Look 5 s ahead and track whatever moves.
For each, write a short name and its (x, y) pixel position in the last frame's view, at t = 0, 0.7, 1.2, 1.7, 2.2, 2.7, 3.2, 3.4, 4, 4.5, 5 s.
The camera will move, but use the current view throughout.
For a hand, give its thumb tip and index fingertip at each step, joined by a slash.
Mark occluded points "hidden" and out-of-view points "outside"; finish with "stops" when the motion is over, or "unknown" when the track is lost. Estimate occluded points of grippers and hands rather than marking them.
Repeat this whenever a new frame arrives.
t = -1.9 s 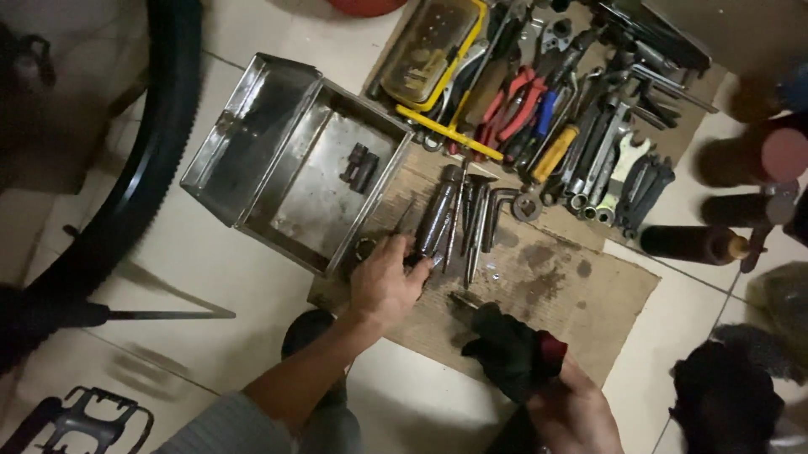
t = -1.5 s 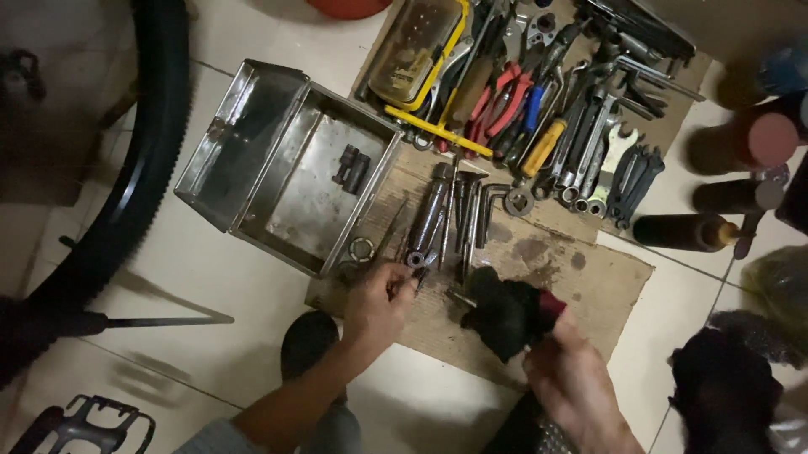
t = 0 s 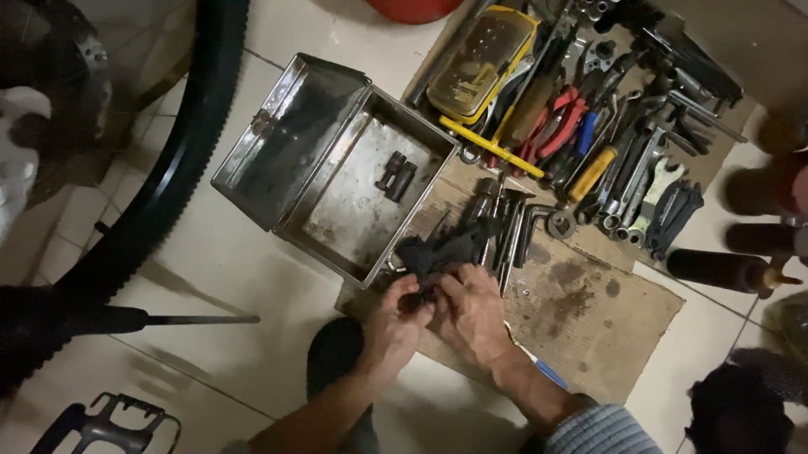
black cloth rag: (442, 255) (443, 255) (444, 251) (443, 266) (455, 272) (501, 305) (547, 314) (556, 315) (551, 304) (564, 300) (580, 311)
brown cylindrical metal tool: (475, 214) (475, 214) (475, 214) (475, 214) (478, 237) (508, 259) (554, 271) (571, 277) (542, 269) (562, 262) (567, 255)
left hand: (428, 311)/(416, 282) (435, 306)/(425, 301) (430, 298)/(424, 291) (443, 346)/(439, 341) (423, 322)/(427, 322) (478, 321)/(487, 300) (548, 337)/(558, 305) (554, 331)/(562, 312) (552, 314)/(560, 285) (565, 317)/(567, 288) (578, 311)/(599, 285)
right hand: (442, 298)/(431, 282) (464, 256)/(473, 260) (446, 258)/(477, 264) (451, 256)/(476, 267) (473, 250)/(497, 248) (516, 333)/(497, 318) (545, 372)/(537, 342) (549, 371)/(539, 342) (584, 328)/(547, 338) (593, 328)/(578, 345) (585, 349)/(586, 352)

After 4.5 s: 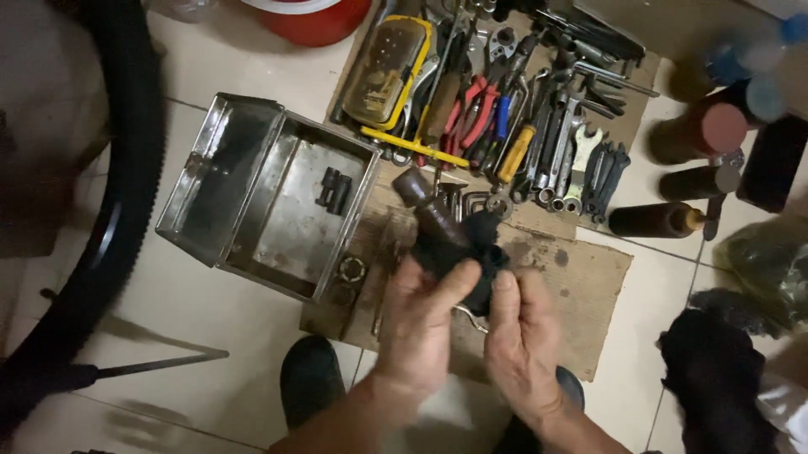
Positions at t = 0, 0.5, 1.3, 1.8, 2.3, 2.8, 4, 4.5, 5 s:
black cloth rag: (470, 261) (478, 266) (494, 273) (486, 285) (490, 275) (495, 287) (495, 285) (528, 285) (491, 262)
brown cylindrical metal tool: (438, 222) (432, 212) (463, 219) (417, 243) (434, 247) (442, 243) hidden (466, 301) (445, 294)
left hand: (466, 274)/(467, 249) (465, 264)/(486, 238) (458, 287)/(461, 275) (454, 296)/(478, 270) (473, 277)/(488, 268) (480, 286)/(498, 281) (462, 306)/(469, 280) (458, 336)/(452, 308) (448, 336)/(438, 313)
right hand: (503, 282)/(495, 301) (492, 301)/(499, 305) (515, 292)/(520, 288) (498, 319)/(499, 308) (483, 319)/(500, 304) (504, 313)/(509, 305) (503, 335)/(505, 327) (574, 291)/(581, 286) (498, 306)/(502, 261)

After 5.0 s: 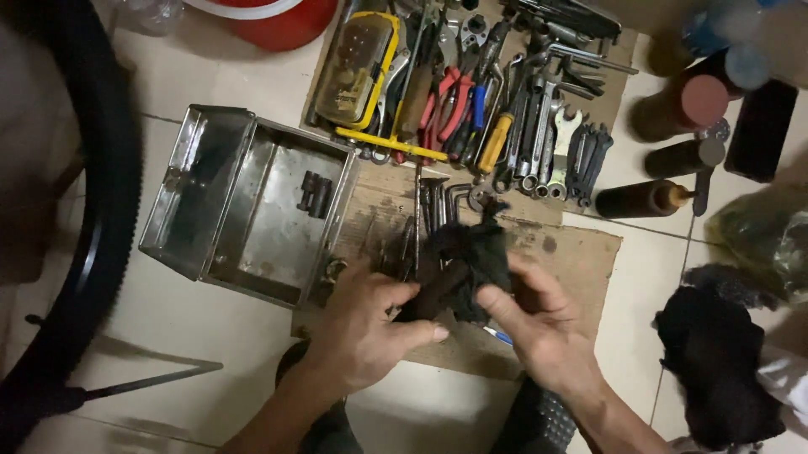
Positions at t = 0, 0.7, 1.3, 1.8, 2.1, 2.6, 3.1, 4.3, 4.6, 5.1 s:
black cloth rag: (473, 260) (541, 252) (487, 299) (463, 366) (463, 366) (463, 366) (463, 366) (463, 366) (463, 366) (501, 320)
brown cylindrical metal tool: (432, 294) (444, 316) (457, 332) (432, 298) (417, 289) (422, 302) (426, 304) (435, 309) (434, 315) (431, 301)
blue and white toothbrush: (495, 333) (495, 333) (495, 333) (495, 333) (490, 318) (524, 312) (518, 309) (533, 297) (561, 334) (561, 334)
left hand: (436, 336)/(426, 313) (446, 345)/(451, 312) (465, 349)/(477, 343) (438, 332)/(443, 303) (428, 313)/(425, 281) (430, 324)/(429, 291) (433, 330)/(432, 289) (447, 338)/(447, 308) (441, 341)/(439, 304) (437, 327)/(442, 313)
right hand: (486, 303)/(487, 256) (565, 260)/(539, 242) (508, 301)/(476, 298) (475, 343)/(471, 346) (499, 326)/(492, 314) (525, 345)/(516, 319) (527, 333)/(519, 316) (536, 316)/(530, 314) (477, 354)/(484, 345) (524, 343)/(526, 343)

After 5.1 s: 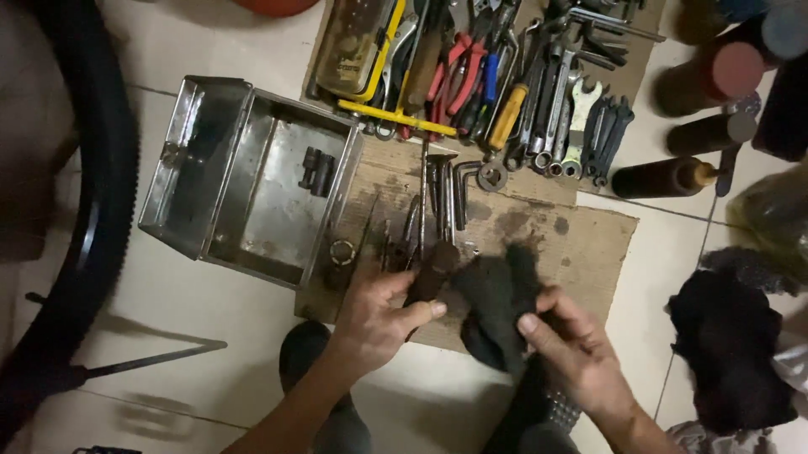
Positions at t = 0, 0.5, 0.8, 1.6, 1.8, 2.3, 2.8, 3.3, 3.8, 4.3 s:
black cloth rag: (500, 306) (466, 292) (494, 290) (501, 294) (491, 306) (507, 300) (500, 289) (493, 294) (489, 299) (482, 308)
brown cylindrical metal tool: (428, 282) (453, 321) (463, 332) (479, 347) (468, 346) (493, 338) (477, 326) (471, 330) (470, 336) (483, 344)
left hand: (435, 310)/(440, 295) (469, 343)/(458, 343) (472, 354)/(467, 353) (473, 362)/(500, 355) (463, 355)/(488, 355) (464, 363)/(466, 300) (445, 318)/(447, 301) (450, 319)/(451, 330) (446, 318)/(438, 324) (455, 327)/(453, 292)
right hand: (526, 326)/(528, 326) (478, 281)/(477, 275) (504, 266)/(492, 276) (518, 278)/(487, 298) (503, 315)/(478, 319) (504, 313)/(485, 297) (486, 315)/(486, 306) (486, 310)/(482, 308) (480, 319)/(476, 308) (470, 336)/(463, 300)

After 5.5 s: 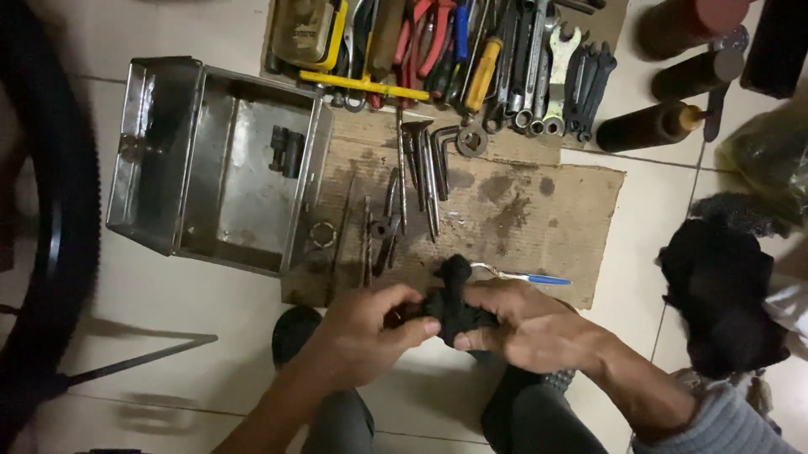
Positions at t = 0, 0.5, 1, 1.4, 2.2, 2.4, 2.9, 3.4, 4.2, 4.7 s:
black cloth rag: (452, 308) (549, 221) (486, 276) (502, 263) (487, 272) (491, 284) (519, 228) (501, 231) (496, 236) (488, 233)
brown cylindrical metal tool: (418, 311) (446, 291) (460, 263) (468, 267) (442, 255) (439, 251) (446, 252) (453, 269) (466, 296) (458, 289)
left hand: (426, 332)/(417, 315) (410, 316)/(418, 318) (429, 310)/(439, 309) (428, 313)/(444, 313) (408, 300)/(428, 295) (407, 298)/(427, 290) (415, 299)/(431, 293) (436, 318)/(441, 302) (457, 336)/(463, 312) (446, 332)/(448, 294)
right hand: (467, 345)/(469, 338) (553, 271)/(546, 234) (493, 270)/(467, 260) (496, 279)/(487, 270) (505, 296)/(499, 268) (514, 287)/(503, 259) (524, 262)/(523, 242) (506, 257)/(515, 262) (491, 249)/(473, 238) (472, 256)/(463, 253)

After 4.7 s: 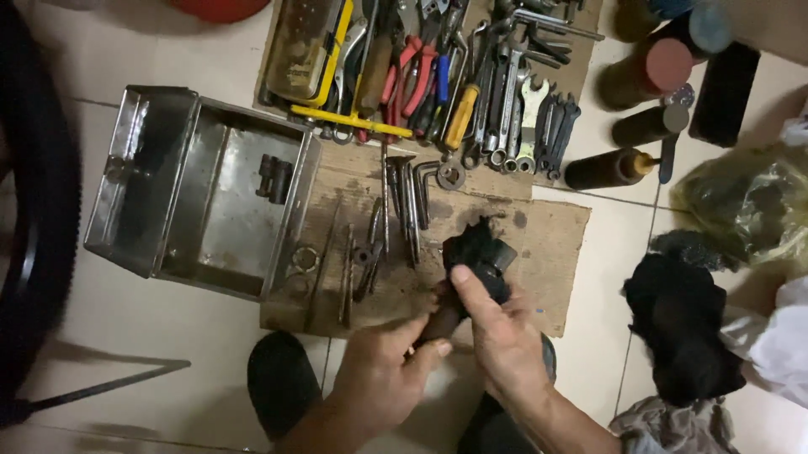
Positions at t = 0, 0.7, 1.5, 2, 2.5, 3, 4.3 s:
black cloth rag: (476, 259) (478, 258) (482, 250) (478, 262) (472, 273) (484, 262) (437, 293)
brown cylindrical metal tool: (449, 310) (452, 315) (444, 292) (421, 261) (414, 251) (427, 248) (454, 268)
left hand: (439, 351)/(440, 315) (442, 359)/(436, 366) (439, 329)/(442, 309) (402, 317)/(422, 327) (394, 309)/(413, 307) (405, 310)/(425, 313) (428, 335)/(429, 361)
right hand: (462, 279)/(453, 277) (485, 269)/(451, 259) (476, 272)/(446, 250) (503, 291)/(479, 248) (495, 289)/(483, 278) (512, 263)/(497, 235) (444, 299)/(421, 296)

